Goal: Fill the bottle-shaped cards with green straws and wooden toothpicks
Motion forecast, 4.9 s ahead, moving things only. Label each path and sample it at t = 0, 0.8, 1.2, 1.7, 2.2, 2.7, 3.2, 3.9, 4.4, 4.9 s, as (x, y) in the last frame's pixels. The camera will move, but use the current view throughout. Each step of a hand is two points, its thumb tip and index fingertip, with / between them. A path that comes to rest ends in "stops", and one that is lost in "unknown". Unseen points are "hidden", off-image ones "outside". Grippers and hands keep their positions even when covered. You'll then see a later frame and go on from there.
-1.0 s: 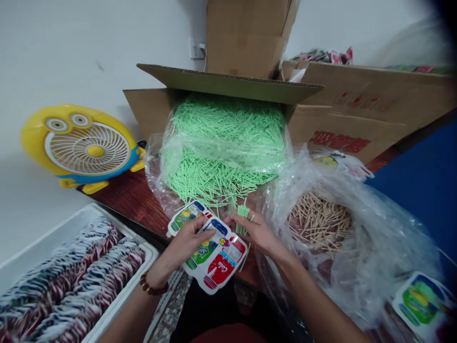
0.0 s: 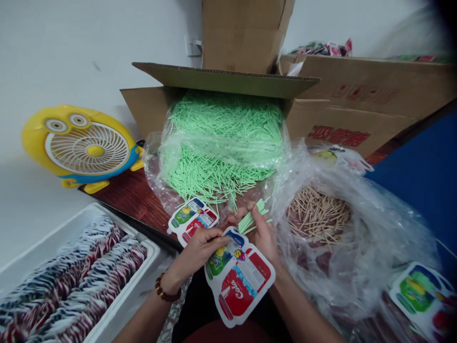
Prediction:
bottle-shaped Sprite and Cola card: (239, 274) (243, 267) (241, 264) (243, 262) (244, 261) (261, 262) (266, 251) (273, 261) (268, 260) (269, 259)
small bunch of green straws: (252, 218) (243, 224) (235, 231) (233, 234) (236, 236) (248, 237) (255, 236) (260, 243) (257, 244) (256, 244)
left hand: (230, 239)/(222, 252) (231, 236)/(230, 238) (231, 232)/(232, 236) (230, 230)/(231, 236) (235, 228)/(237, 232) (248, 247)/(250, 241) (260, 247)/(259, 242) (265, 249)/(266, 249) (268, 258)/(265, 247) (265, 254)/(264, 249)
right hand: (254, 206)/(244, 213) (255, 203)/(240, 202) (244, 208)/(234, 203) (243, 212)/(233, 199) (255, 233)/(239, 223) (265, 236)/(252, 233) (274, 242)/(270, 241) (280, 243)/(279, 247) (277, 242)/(278, 247) (280, 239)/(281, 246)

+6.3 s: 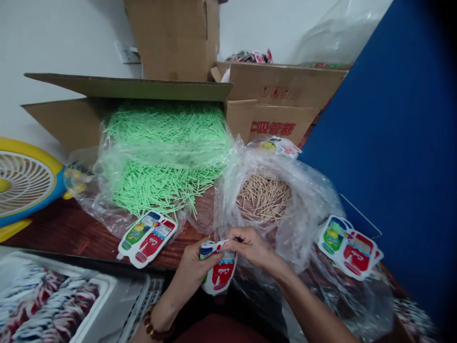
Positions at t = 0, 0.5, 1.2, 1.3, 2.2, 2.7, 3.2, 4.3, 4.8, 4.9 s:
bottle-shaped Sprite and Cola card: (218, 266) (229, 272) (220, 270) (217, 270) (218, 274) (218, 276) (223, 275) (235, 279) (234, 276) (234, 276)
small bunch of wooden toothpicks: hidden hidden hidden hidden (262, 201) (260, 205) hidden (252, 224) (248, 229) (249, 230)
left hand: (224, 254)/(221, 255) (232, 259)/(231, 263) (224, 256)/(222, 261) (222, 255)/(220, 259) (221, 257)/(222, 258) (223, 258)/(223, 261) (228, 258)/(228, 263) (239, 263)/(240, 262) (238, 262)/(239, 260) (238, 261)/(238, 258)
right hand: (223, 245)/(229, 252) (273, 205)/(265, 200) (265, 198)/(259, 199) (264, 197)/(261, 200) (256, 199)/(255, 204) (256, 203)/(254, 205) unknown

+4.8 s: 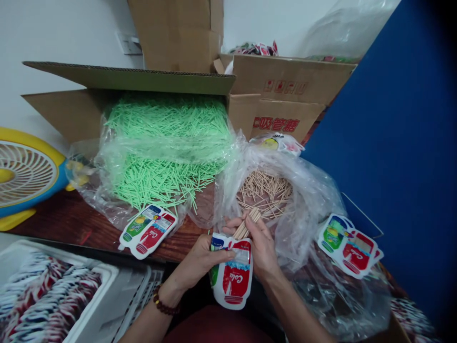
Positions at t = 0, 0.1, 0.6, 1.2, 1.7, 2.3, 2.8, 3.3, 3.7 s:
bottle-shaped Sprite and Cola card: (231, 270) (231, 269) (229, 260) (230, 266) (228, 259) (228, 249) (222, 244) (221, 249) (220, 248)
small bunch of wooden toothpicks: (246, 224) (248, 225) (247, 226) (250, 227) (242, 234) (237, 238) (232, 232) (229, 238) (228, 237)
left hand: (235, 256)/(236, 254) (235, 255)/(236, 252) (235, 247)/(238, 243) (234, 252)/(233, 258) (235, 246)/(236, 245) (230, 236)/(228, 235) (224, 236)/(221, 233) (224, 238)/(224, 235) (224, 236)/(221, 237)
right hand: (246, 217)/(244, 216) (248, 218)/(245, 218) (243, 223)/(239, 223) (251, 219)/(248, 220) (243, 227)/(239, 215) (235, 243)/(233, 230) (231, 241)/(230, 232) (228, 248)/(227, 240) (230, 246)/(229, 243)

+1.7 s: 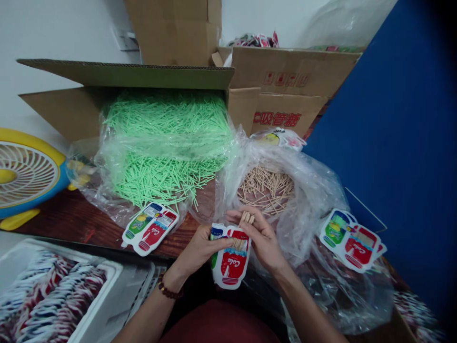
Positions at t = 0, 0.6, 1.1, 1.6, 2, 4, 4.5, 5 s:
bottle-shaped Sprite and Cola card: (229, 255) (229, 245) (224, 240) (223, 244) (221, 243) (334, 233) stops
small bunch of wooden toothpicks: (243, 231) (238, 234) (233, 229) (230, 234) (229, 233) hidden hidden hidden
left hand: (236, 242)/(237, 241) (231, 232)/(229, 232) (225, 232)/(222, 229) (225, 234)/(225, 232) (224, 232)/(222, 234) (161, 211)/(164, 208) (143, 215)/(141, 213) (142, 215)/(141, 212)
right hand: (244, 223)/(240, 212) (236, 239)/(234, 226) (232, 238)/(231, 229) (229, 244)/(228, 236) (231, 242)/(230, 240) unknown

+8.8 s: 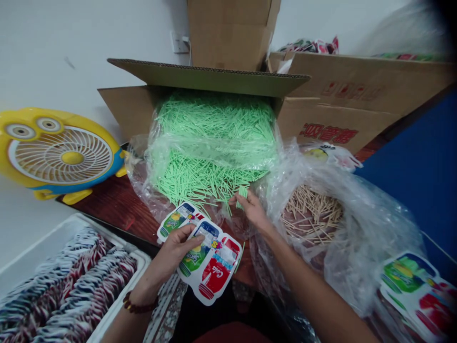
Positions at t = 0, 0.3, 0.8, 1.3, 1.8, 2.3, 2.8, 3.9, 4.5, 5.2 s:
bottle-shaped Sprite and Cola card: (209, 261) (213, 261) (232, 275) (255, 301) (272, 306) (271, 300) (277, 293) (267, 268) (262, 264) (265, 269)
small bunch of green straws: (242, 196) (237, 206) (242, 228) (283, 236) (297, 246) (283, 252) (266, 257) (256, 253) stops
left hand: (205, 238)/(206, 236) (206, 241)/(207, 237) (230, 247)/(224, 250) (247, 263)/(243, 273) (257, 266)/(257, 276) (259, 264)/(258, 267) (260, 258)/(259, 258) (259, 259)/(258, 256) (254, 255)/(253, 253) (259, 265)/(258, 252)
right hand: (235, 198)/(234, 201) (235, 204)/(233, 208) (238, 237)/(240, 240) (277, 230)/(273, 233) (300, 238)/(294, 234) (282, 248)/(271, 238) (283, 266)/(268, 231) (274, 257)/(272, 259) (272, 252)/(271, 258) (272, 250)/(272, 256)

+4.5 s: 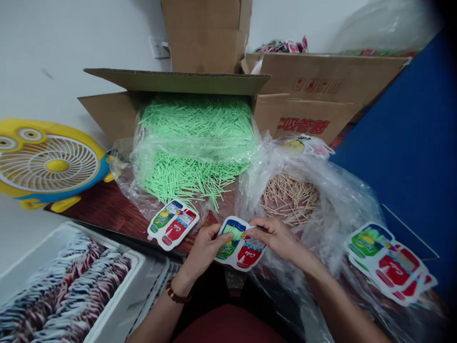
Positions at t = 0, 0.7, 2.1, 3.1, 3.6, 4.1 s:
bottle-shaped Sprite and Cola card: (240, 244) (243, 247) (250, 251) (241, 249) (241, 252) (241, 257)
small bunch of wooden toothpicks: hidden hidden hidden hidden (294, 185) (285, 202)
left hand: (233, 237)/(233, 237) (237, 244)/(237, 235) (256, 242)/(252, 247) (246, 237)/(243, 244) (247, 240)/(243, 244) (247, 244)/(244, 248)
right hand: (248, 232)/(248, 238) (248, 230)/(249, 236) (271, 218)/(272, 229) (300, 186)/(291, 186) (293, 186)/(290, 191) (282, 201)/(279, 199)

